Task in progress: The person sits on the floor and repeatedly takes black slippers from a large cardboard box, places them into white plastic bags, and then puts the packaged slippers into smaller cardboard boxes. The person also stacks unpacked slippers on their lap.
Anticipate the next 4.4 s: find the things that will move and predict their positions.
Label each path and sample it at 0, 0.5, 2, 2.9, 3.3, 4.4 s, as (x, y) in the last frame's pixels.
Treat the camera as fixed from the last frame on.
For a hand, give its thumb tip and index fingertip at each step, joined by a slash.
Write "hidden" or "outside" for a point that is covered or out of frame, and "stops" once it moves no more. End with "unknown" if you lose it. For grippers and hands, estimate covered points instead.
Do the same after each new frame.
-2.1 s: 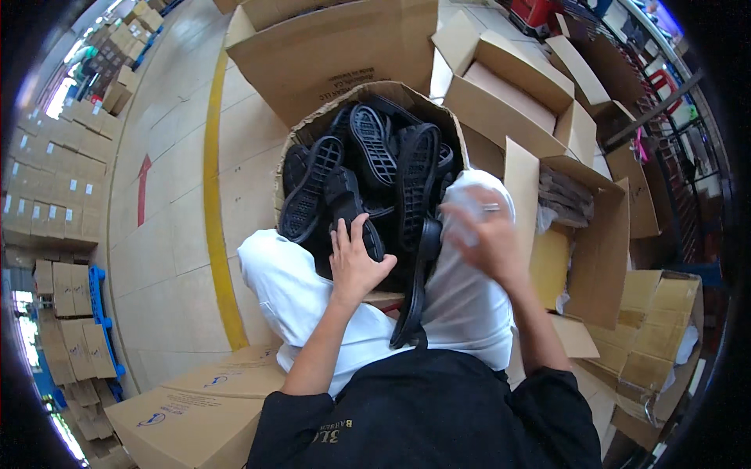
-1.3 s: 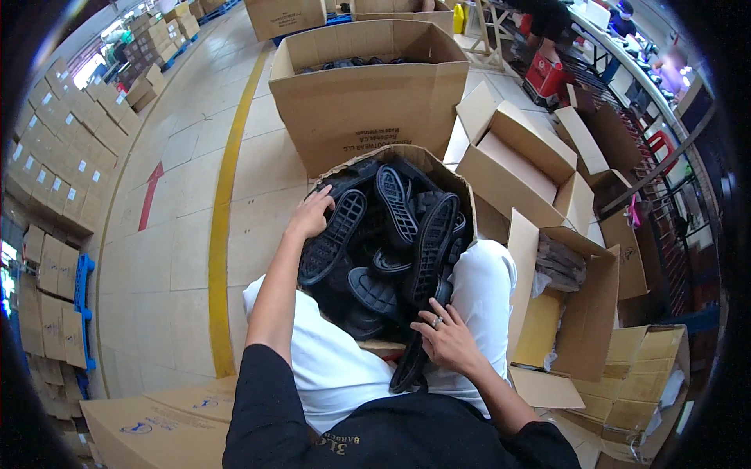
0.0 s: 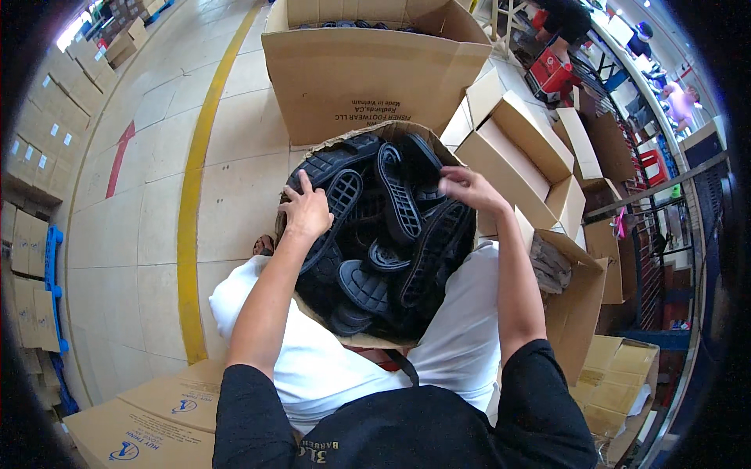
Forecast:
black slipper sole: (434, 252) (506, 134) (447, 171) stops
black slipper sole: (368, 288) (368, 288) (323, 312) (220, 317) (216, 290) (272, 261)
black slipper sole: (350, 317) (350, 317) hidden (361, 291) (381, 282) (337, 307)
left hand: (329, 218)/(315, 196) (329, 225)/(312, 202) (277, 288)/(267, 265) (184, 301)/(165, 273) (188, 280)/(172, 257) (220, 251)/(209, 233)
right hand: (441, 190)/(442, 182) (544, 142)/(546, 118) (373, 297)/(347, 279) (374, 312)/(354, 276) (412, 302)/(438, 247) (371, 312)/(365, 285)

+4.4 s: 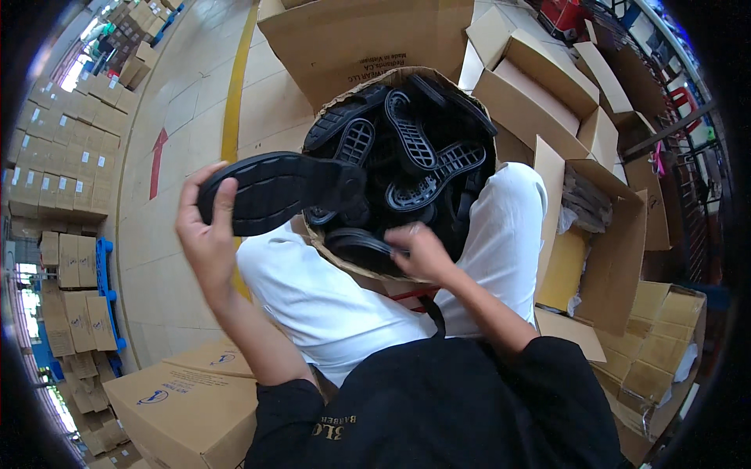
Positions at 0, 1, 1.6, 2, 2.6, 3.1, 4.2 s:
black slipper sole: (282, 191) (346, 166) (337, 157) (344, 171) stops
black slipper sole: (350, 152) (372, 196) (382, 202) (388, 206) (383, 206) (385, 202) (392, 200)
black slipper sole: (408, 129) (417, 212) (404, 241) (406, 252) stops
black slipper sole: (437, 176) (437, 176) (437, 176) (437, 176) (463, 65) (430, 135) (430, 135)
left hand: (228, 177)/(222, 169) (369, 233)/(351, 193) (347, 182)/(334, 129) (390, 229)/(387, 187) (389, 232)/(388, 187) (389, 231)/(389, 187) (383, 187)/(376, 167)
right hand: (400, 251)/(390, 223) (406, 268)/(431, 228) (416, 249)/(409, 236) (425, 221)/(424, 197) (515, 86)/(521, 73) (445, 121)/(458, 95) (442, 116)/(447, 103)

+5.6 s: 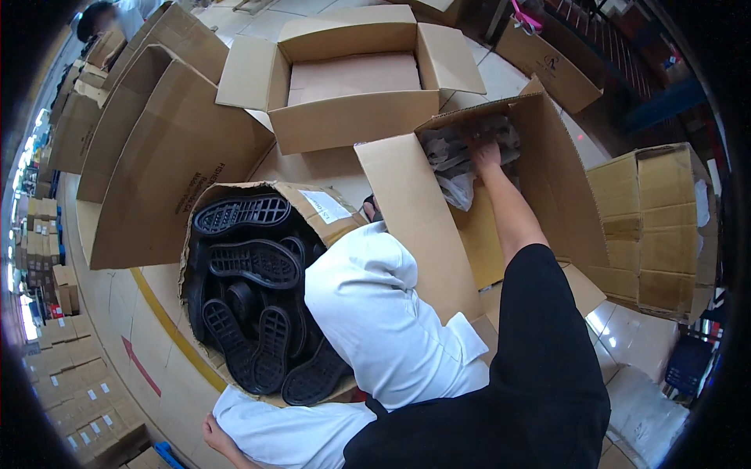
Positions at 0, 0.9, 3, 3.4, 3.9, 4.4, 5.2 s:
white plastic bags: (467, 158) (480, 170) (258, 467) outside (213, 453) (222, 459) outside
left hand: (208, 415)/(211, 414) (206, 405)/(210, 409) (259, 391)/(286, 353) (242, 402)/(258, 367) (226, 405)/(233, 374) (228, 394)/(233, 367) (230, 397)/(230, 376)
right hand: (473, 146)/(462, 128) (479, 180)/(475, 150) (258, 421)/(261, 411) (157, 404)/(162, 394) (295, 449)/(251, 464) (181, 404)/(174, 395) (104, 438)/(80, 399)

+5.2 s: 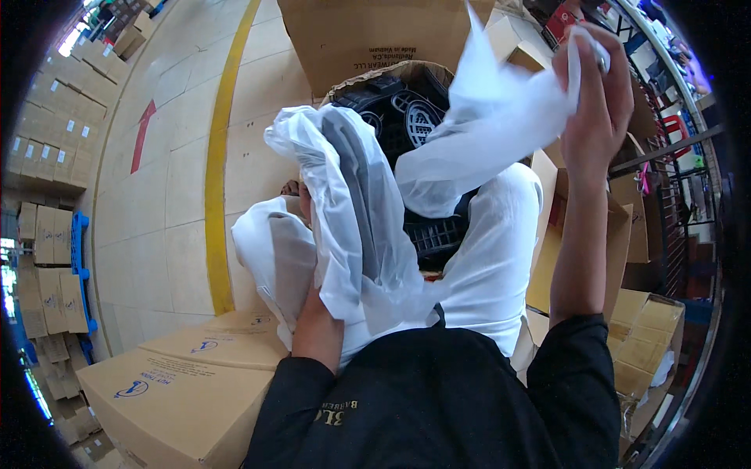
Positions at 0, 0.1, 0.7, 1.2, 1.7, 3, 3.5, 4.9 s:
white plastic bags: (364, 217) (351, 212) (391, 217) (421, 143) (409, 150) (483, 61) (579, 138) (673, 373)
left hand: (317, 190)/(345, 173) (316, 187)/(342, 171) (348, 182)/(370, 169) (315, 150)/(330, 131) (325, 135)/(350, 116) (410, 198)/(365, 161) (493, 223)/(475, 179) (399, 228)/(404, 182)
right hand: (584, 52)/(569, 28) (497, 136)/(501, 98) (407, 126)/(411, 122) (562, 51)/(538, 54) (436, 137)/(438, 87) unknown

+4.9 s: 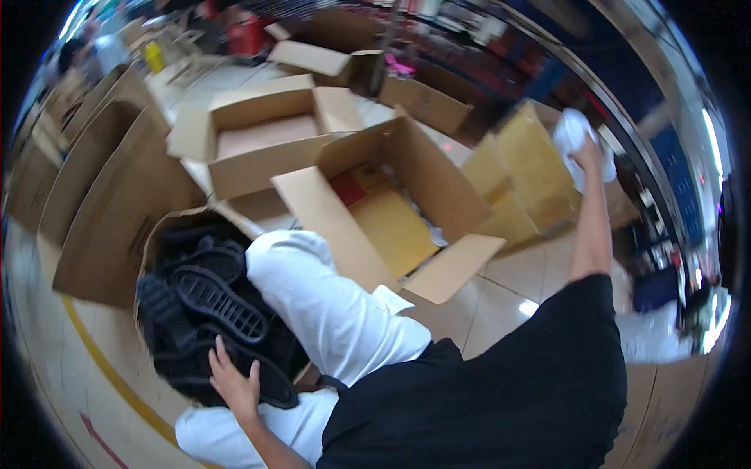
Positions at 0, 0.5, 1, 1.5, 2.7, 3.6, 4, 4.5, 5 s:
yellow cardboard sheet: (385, 223) (385, 232) (388, 226) (390, 221) (279, 62) (256, 141) stops
black slipper sole: (223, 361) (195, 366) (195, 366) (195, 366) (192, 373) (197, 373) (196, 372) (188, 361) (151, 260)
black slipper sole: (264, 381) (250, 375) stops
left hand: (253, 368)/(217, 342) outside (217, 428)/(365, 419) (183, 364)/(183, 361) (208, 387)/(201, 383) (206, 387)/(204, 393) (205, 383)/(202, 388) (188, 378)/(155, 383) (147, 274)/(142, 269)
right hand: (571, 134)/(586, 116) (398, 236)/(392, 221) (396, 249)/(396, 247) (408, 244)/(402, 245) (348, 40)/(349, 21) (310, 106)/(330, 89) (318, 138)/(316, 128) (353, 222)/(349, 214) (366, 242)/(363, 234)

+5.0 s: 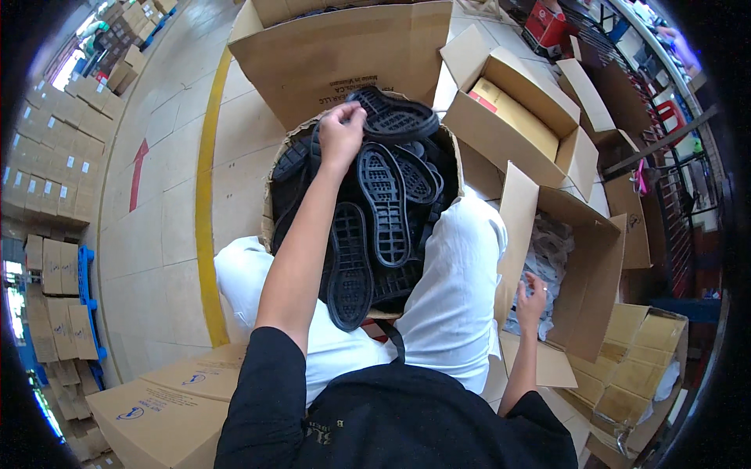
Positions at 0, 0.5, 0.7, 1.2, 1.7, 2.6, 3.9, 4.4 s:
black slipper sole: (390, 117) (410, 131) (410, 131) (410, 131) (410, 131) (410, 131) (410, 131) hidden
black slipper sole: (349, 265) (352, 256) (335, 263) (429, 191) (441, 199) stops
black slipper sole: (384, 204) (384, 204) (384, 204) (384, 204) (384, 204) (389, 225) (418, 153) (410, 154)
left hand: (360, 118)/(357, 110) (375, 270)/(339, 226) (355, 256)/(317, 220) (445, 216)/(425, 175) (404, 224)/(381, 187) (362, 244)/(364, 227) (390, 182)/(410, 165) (330, 210)/(337, 186)
right hand: (522, 284)/(527, 275) (509, 291)/(514, 288) (509, 293)/(513, 288) (511, 292)/(514, 289) (511, 291)/(521, 286) (519, 289)/(513, 294) (514, 289)/(504, 293) (518, 316)/(520, 339)

